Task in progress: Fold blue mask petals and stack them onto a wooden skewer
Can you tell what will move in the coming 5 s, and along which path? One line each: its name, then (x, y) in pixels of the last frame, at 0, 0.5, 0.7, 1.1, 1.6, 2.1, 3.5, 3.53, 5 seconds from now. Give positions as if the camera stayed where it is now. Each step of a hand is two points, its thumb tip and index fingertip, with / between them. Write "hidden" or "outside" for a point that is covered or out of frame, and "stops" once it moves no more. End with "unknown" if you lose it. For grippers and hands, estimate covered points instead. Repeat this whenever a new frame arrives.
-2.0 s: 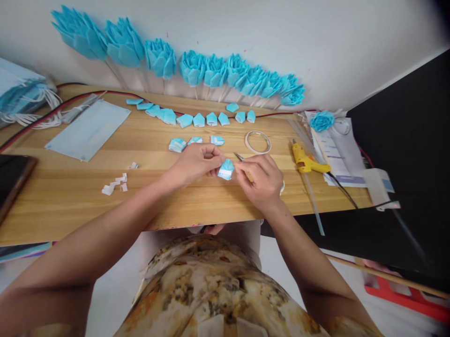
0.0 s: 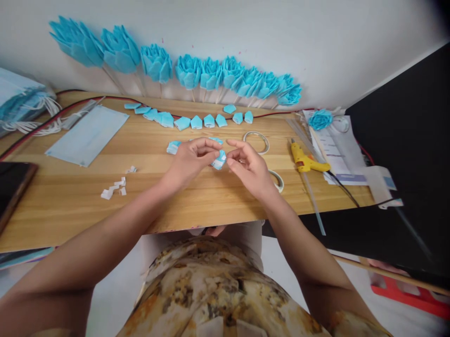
blue mask-petal bud on a wooden skewer: (219, 160) (221, 155) (221, 149) (221, 147) (223, 147) (223, 146) (221, 144) stops
left hand: (224, 154)/(221, 150) (221, 145)/(214, 129) (224, 153)/(217, 154) (223, 153)/(216, 155) (223, 155)/(215, 158) (222, 147)/(217, 150) (221, 147)/(213, 157) (221, 146)/(213, 157) (216, 145)/(212, 156)
right hand: (226, 160)/(225, 143) (227, 155)/(225, 138) (227, 150)/(224, 135) (223, 155)/(219, 139) (224, 156)/(221, 139) (224, 155)/(220, 137) (246, 161)/(243, 164) (246, 161)/(243, 164) (232, 152)/(225, 160)

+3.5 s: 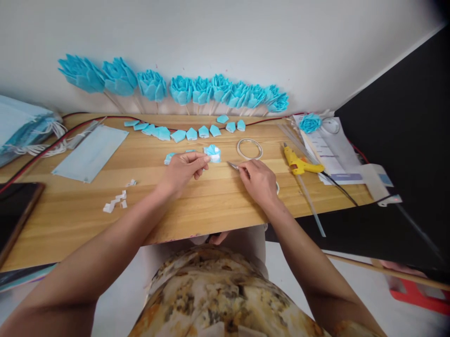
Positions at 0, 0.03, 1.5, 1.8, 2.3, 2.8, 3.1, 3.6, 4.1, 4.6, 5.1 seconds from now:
blue mask-petal bud on a wooden skewer: (214, 154) (214, 154) (212, 154) (212, 154) (212, 155) (216, 157) (221, 157) (218, 158) (222, 159) (218, 162) (221, 166)
right hand: (240, 167)/(238, 171) (240, 167)/(239, 171) (225, 161)/(218, 169) (222, 162)/(216, 170) (216, 165)/(211, 164) (221, 163)/(223, 146) (220, 163)/(221, 145) (222, 163)/(219, 148) (222, 166)/(221, 148) stops

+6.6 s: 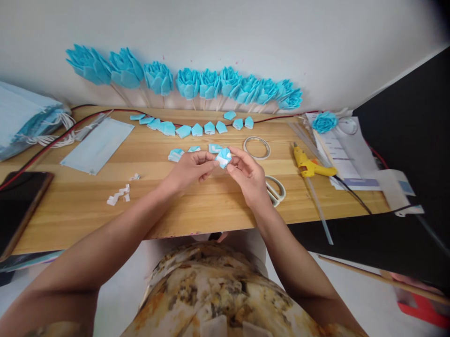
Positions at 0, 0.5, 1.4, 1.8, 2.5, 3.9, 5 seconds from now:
blue mask-petal bud on a wooden skewer: (224, 157) (225, 160) (221, 157) (220, 159) (220, 159) (185, 113) (185, 177)
left hand: (222, 163)/(216, 168) (220, 161)/(217, 165) (220, 164)/(216, 166) (220, 165)/(217, 168) (220, 166)/(217, 169) (183, 124)/(177, 133) (180, 186)/(175, 189)
right hand: (226, 165)/(225, 149) (226, 166)/(227, 149) (225, 167)/(223, 166) (226, 169)/(223, 169) (226, 169)/(222, 172) (215, 168)/(211, 171) (193, 175)/(181, 165)

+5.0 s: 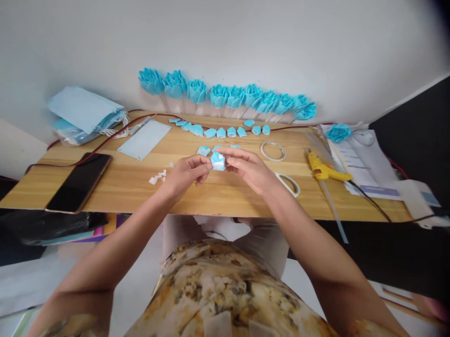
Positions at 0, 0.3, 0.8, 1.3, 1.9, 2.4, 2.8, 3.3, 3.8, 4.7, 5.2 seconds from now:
blue mask-petal bud on a wooden skewer: (218, 161) (231, 171) (242, 166) (243, 170) (235, 158) (233, 159) (234, 160) (234, 161) (236, 160) (233, 160) (187, 133)
left hand: (214, 168)/(208, 171) (227, 175)/(222, 177) (234, 173)/(231, 178) (235, 167)/(237, 166) (231, 160)/(229, 164) (231, 163)/(230, 168) (230, 165)/(230, 170) (227, 166)/(229, 172) (231, 163)/(230, 168) (229, 163)/(229, 168) (184, 140)/(183, 146)
right hand: (225, 159)/(216, 152) (235, 172)/(228, 162) (247, 171)/(243, 157) (247, 173)/(245, 156) (249, 164)/(246, 164) (235, 165)/(234, 169) (236, 166)/(235, 170) (237, 167)/(236, 171) (244, 165)/(241, 168) (242, 166)/(240, 170) (230, 160)/(228, 163)

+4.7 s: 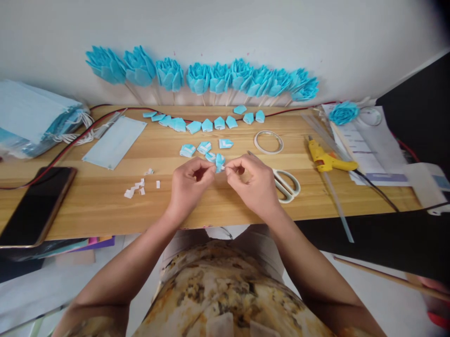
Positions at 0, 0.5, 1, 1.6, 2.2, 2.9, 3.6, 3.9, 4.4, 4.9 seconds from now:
blue mask-petal bud on a wooden skewer: (219, 163) (150, 138) (105, 148) (92, 161) (148, 158) (198, 169) (215, 134) (223, 149) stops
left hand: (214, 168)/(215, 174) (148, 148)/(148, 156) (102, 151)/(103, 164) (93, 167)/(95, 176) (139, 162)/(142, 173) (191, 171)/(189, 176) (209, 141)/(208, 143) (217, 153)/(218, 153) (215, 154)/(217, 153) (216, 150)/(214, 154)
right hand: (231, 170)/(228, 175) (216, 163)/(214, 167) (163, 167)/(157, 169) (157, 169)/(147, 169) (173, 156)/(161, 154) (203, 166)/(203, 171) (232, 144)/(225, 147) (232, 146)/(223, 149) (227, 151)/(227, 155) (225, 152)/(226, 155)

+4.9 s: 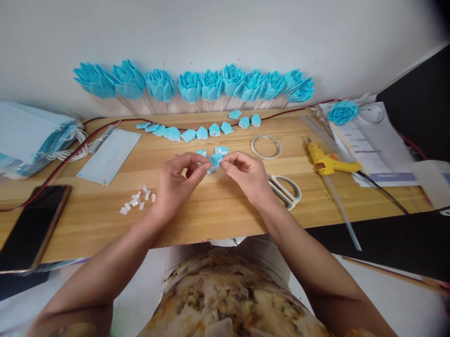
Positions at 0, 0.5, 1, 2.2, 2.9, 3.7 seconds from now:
left hand: (209, 163)/(208, 167) (210, 166)/(214, 168) (211, 167)/(212, 169) (208, 168)/(213, 168) (206, 165)/(211, 169) (129, 184)/(128, 185)
right hand: (220, 163)/(220, 165) (217, 167)/(213, 169) (219, 167)/(213, 172) (221, 167)/(217, 174) (221, 167)/(216, 174) (222, 164)/(221, 166)

